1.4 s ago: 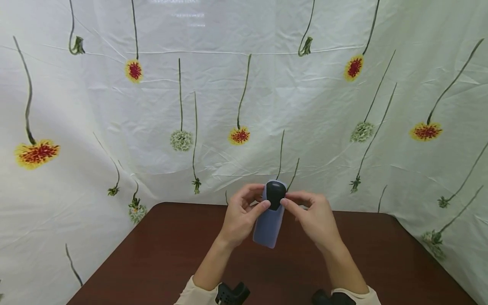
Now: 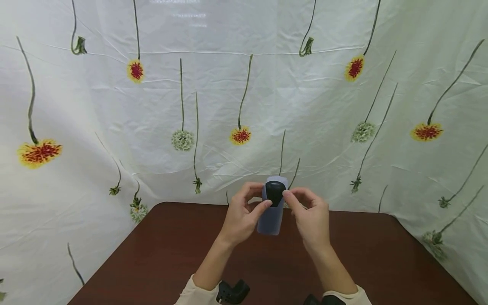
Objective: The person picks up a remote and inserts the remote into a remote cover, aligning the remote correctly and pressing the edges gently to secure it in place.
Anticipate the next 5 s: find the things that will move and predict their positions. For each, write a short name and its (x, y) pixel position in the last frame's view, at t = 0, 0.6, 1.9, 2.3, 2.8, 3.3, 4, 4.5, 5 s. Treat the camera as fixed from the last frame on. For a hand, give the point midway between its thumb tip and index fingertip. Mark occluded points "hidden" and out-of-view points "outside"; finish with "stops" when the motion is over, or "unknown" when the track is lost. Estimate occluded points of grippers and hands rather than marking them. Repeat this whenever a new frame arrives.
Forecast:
translucent blue silicone remote cover: (272, 209) (276, 210) (275, 199) (274, 195) (282, 196) (278, 204) (274, 204) (278, 199) (279, 197)
left hand: (261, 195) (263, 201) (264, 200) (261, 198) (264, 202) (255, 206) (254, 207) (256, 201) (261, 202)
right hand: (275, 194) (282, 194) (281, 192) (276, 192) (267, 203) (265, 208) (264, 208) (266, 203) (265, 202)

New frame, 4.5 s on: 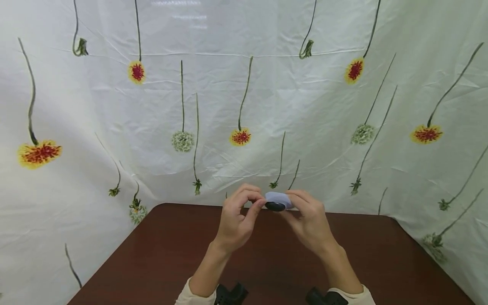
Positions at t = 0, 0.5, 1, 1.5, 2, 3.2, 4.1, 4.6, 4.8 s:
left hand: (256, 202) (261, 203) (261, 206) (264, 214) (265, 214) (263, 206) (262, 205) (261, 203) (255, 203)
right hand: (266, 205) (265, 203) (271, 203) (274, 214) (278, 213) (277, 200) (269, 201) (266, 209) (265, 209)

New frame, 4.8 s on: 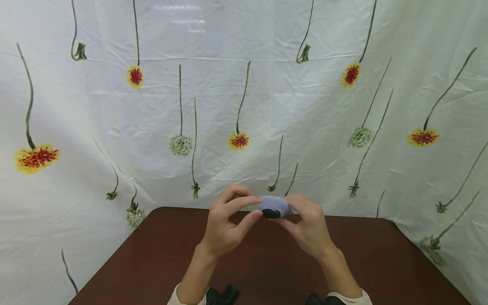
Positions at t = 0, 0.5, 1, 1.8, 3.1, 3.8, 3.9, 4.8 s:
black remote control: (272, 213) (272, 220) (270, 213) (271, 223) (270, 221) (270, 203) (270, 204) (275, 207)
translucent blue silicone remote cover: (274, 205) (275, 211) (276, 209) (273, 224) (270, 224) (270, 203) (270, 204) (275, 207)
left hand: (253, 206) (257, 218) (257, 207) (256, 207) (257, 201) (256, 205) (255, 205) (262, 213)
right hand: (263, 212) (266, 214) (258, 215) (255, 222) (257, 215) (267, 204) stops

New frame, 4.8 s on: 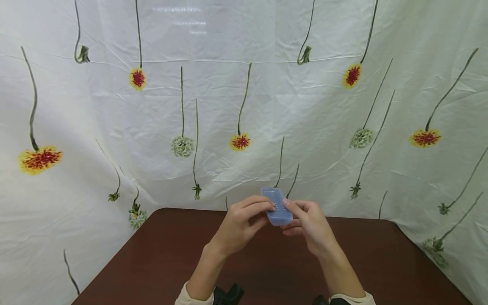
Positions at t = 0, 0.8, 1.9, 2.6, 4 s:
black remote control: (277, 208) (277, 198) (268, 202) (268, 202) (274, 251)
translucent blue silicone remote cover: (277, 208) (277, 198) (268, 202) (268, 202) (274, 251)
left hand: (263, 214) (258, 204) (255, 200) (254, 202) (259, 245)
right hand: (271, 205) (272, 201) (261, 207) (260, 207) (266, 252)

